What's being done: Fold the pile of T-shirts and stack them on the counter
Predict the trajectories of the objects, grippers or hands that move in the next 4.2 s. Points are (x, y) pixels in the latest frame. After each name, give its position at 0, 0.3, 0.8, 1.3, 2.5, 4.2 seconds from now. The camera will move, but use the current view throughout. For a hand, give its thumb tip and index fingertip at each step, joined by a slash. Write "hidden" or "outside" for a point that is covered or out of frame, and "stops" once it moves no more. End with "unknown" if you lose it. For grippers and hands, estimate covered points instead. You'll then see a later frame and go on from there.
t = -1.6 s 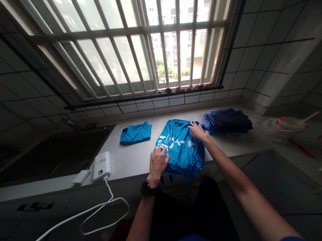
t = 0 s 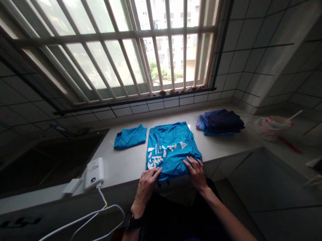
turquoise T-shirt with white print: (172, 151) (170, 157) (170, 146) (167, 149) (167, 153) hidden
left hand: (151, 177)/(162, 168) (148, 176)/(153, 169) (161, 150)/(159, 143) (161, 158)/(158, 150) (153, 174)/(164, 162) unknown
right hand: (193, 169)/(183, 161) (201, 171)/(190, 163) (179, 151)/(178, 144) (177, 140)/(176, 138) (182, 174)/(173, 165) (182, 142)/(180, 138)

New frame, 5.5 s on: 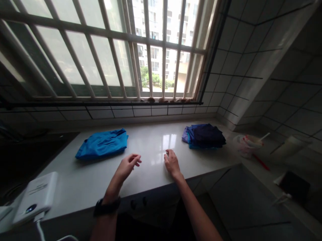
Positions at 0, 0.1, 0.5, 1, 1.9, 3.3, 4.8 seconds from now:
navy T-shirt with patterned shoulders: (207, 134) (207, 134) (207, 134) (208, 134) (140, 158) (144, 208) (143, 174)
left hand: (139, 156)/(139, 158) (139, 166)/(140, 169) (141, 175)/(140, 177) (142, 175)/(141, 177) (140, 174)/(141, 171) (137, 176)/(141, 175) (115, 130)/(116, 127)
right hand: (166, 155)/(164, 153) (166, 155)/(164, 153) (177, 149)/(173, 146) (198, 134)/(200, 133) (155, 116)/(165, 127) (155, 196)/(153, 192) (178, 140)/(175, 138)

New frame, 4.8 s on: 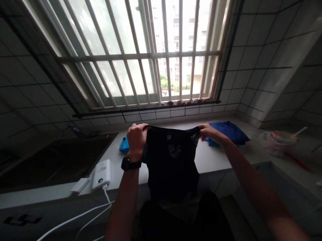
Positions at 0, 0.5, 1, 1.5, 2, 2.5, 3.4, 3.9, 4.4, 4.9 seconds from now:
navy T-shirt with patterned shoulders: (171, 161) (173, 166) stops
left hand: (148, 127)/(148, 125) (168, 155)/(166, 148) (167, 154)/(164, 148) (151, 158)/(151, 156) (149, 155)/(146, 151) (152, 152)/(153, 148) (166, 153)/(166, 147) stops
right hand: (198, 135)/(195, 133) (185, 153)/(187, 142) (207, 147)/(201, 139) (184, 150)/(187, 143) (183, 150)/(184, 144) (184, 152)/(182, 148) (184, 151)/(185, 145) (185, 151)/(185, 144) (194, 143)/(190, 139) (198, 141)/(199, 143)

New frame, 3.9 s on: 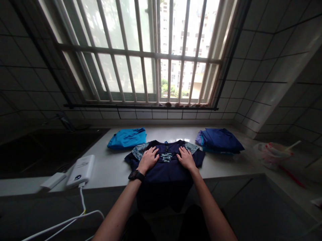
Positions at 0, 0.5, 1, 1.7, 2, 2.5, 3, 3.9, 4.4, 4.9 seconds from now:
navy T-shirt with patterned shoulders: (166, 170) (165, 171) (165, 171) (162, 173) (164, 173) (165, 174) (163, 176) (168, 176) (166, 177) (162, 169)
left hand: (158, 155)/(158, 149) (158, 155)/(158, 149) (158, 154)/(158, 149) (158, 154)/(159, 149) (158, 155)/(159, 149) (160, 158)/(161, 151) (135, 156)/(132, 152) (163, 161)/(164, 154) (155, 155)/(152, 154) (159, 135)/(158, 133)
right hand: (177, 155)/(179, 148) (188, 147)/(185, 143) (192, 145)/(193, 148) (183, 170)/(183, 164) (183, 161)/(179, 157) (169, 156)/(169, 149) (170, 156)/(170, 149) (171, 156)/(170, 149) (180, 151)/(181, 149) (168, 140)/(169, 137)

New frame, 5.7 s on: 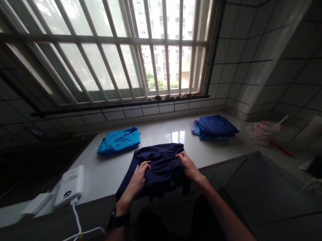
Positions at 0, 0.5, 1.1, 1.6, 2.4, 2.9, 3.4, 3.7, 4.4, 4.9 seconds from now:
navy T-shirt with patterned shoulders: (158, 169) (161, 164) (161, 164) (163, 165) (168, 159) (168, 161) (171, 153) (170, 153) (164, 162) (163, 163)
left hand: (142, 178)/(151, 172) (139, 168)/(143, 165) (146, 185)/(154, 177) (148, 167)/(151, 159) (159, 174)/(157, 164) (149, 189)/(157, 172) (147, 148)/(147, 141) (162, 159)/(161, 152) (167, 182)/(158, 171) (150, 184)/(165, 171)
right hand: (179, 166)/(174, 160) (183, 159)/(177, 157) (177, 170)/(178, 161) (180, 170)/(179, 160) (170, 174)/(168, 163) (184, 177)/(173, 174) (192, 143)/(186, 134) (180, 158)/(176, 150) (173, 180)/(169, 158) (173, 178)/(171, 167)

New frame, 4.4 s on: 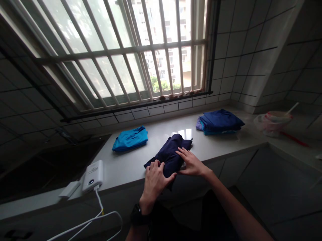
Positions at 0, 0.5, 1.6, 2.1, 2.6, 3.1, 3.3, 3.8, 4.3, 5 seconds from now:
navy T-shirt with patterned shoulders: (170, 155) (169, 157) (173, 158) (170, 144) (171, 147) (134, 124) (133, 136) (130, 137) stops
left hand: (174, 173)/(165, 164) (158, 176)/(172, 164) (157, 179)/(166, 168) (162, 144)/(157, 138) (171, 147)/(164, 147) (129, 125)/(126, 126) (129, 137)/(126, 138) (143, 135)/(140, 135) (161, 147)/(161, 144) (161, 148)/(162, 147)
right hand: (179, 172)/(175, 152) (179, 170)/(176, 160) (186, 175)/(172, 165) (179, 144)/(180, 138) (177, 144)/(177, 144) (183, 144)/(179, 141) stops

